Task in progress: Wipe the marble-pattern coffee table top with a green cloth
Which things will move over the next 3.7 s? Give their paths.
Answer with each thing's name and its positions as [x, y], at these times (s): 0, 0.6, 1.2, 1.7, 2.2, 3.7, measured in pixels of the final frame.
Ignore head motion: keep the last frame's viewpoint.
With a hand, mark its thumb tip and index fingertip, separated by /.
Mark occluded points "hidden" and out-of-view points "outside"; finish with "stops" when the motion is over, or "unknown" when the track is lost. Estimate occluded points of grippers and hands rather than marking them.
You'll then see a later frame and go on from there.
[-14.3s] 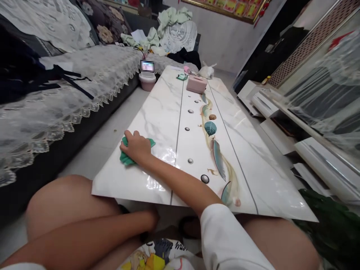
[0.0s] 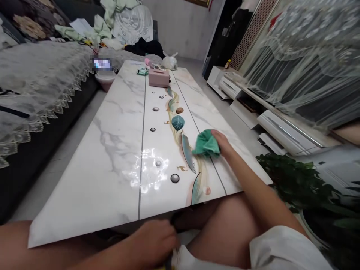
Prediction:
green cloth: hidden [178, 166] [183, 94] [156, 164] [155, 162] [127, 113]
left hand: [173, 244]/[175, 245] [176, 145]/[176, 145] [140, 98]/[142, 99] [121, 195]/[131, 183] [144, 179]/[151, 167] [151, 198]/[151, 194]

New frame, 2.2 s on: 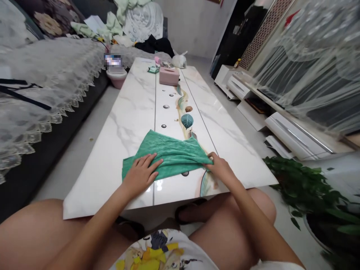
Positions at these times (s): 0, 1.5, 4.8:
green cloth: [166, 156] [139, 109] [164, 175]
left hand: [156, 170]/[161, 160] [163, 186]/[163, 183] [170, 215]/[177, 204]
right hand: [204, 162]/[206, 157] [131, 103]/[137, 102] [168, 179]/[163, 171]

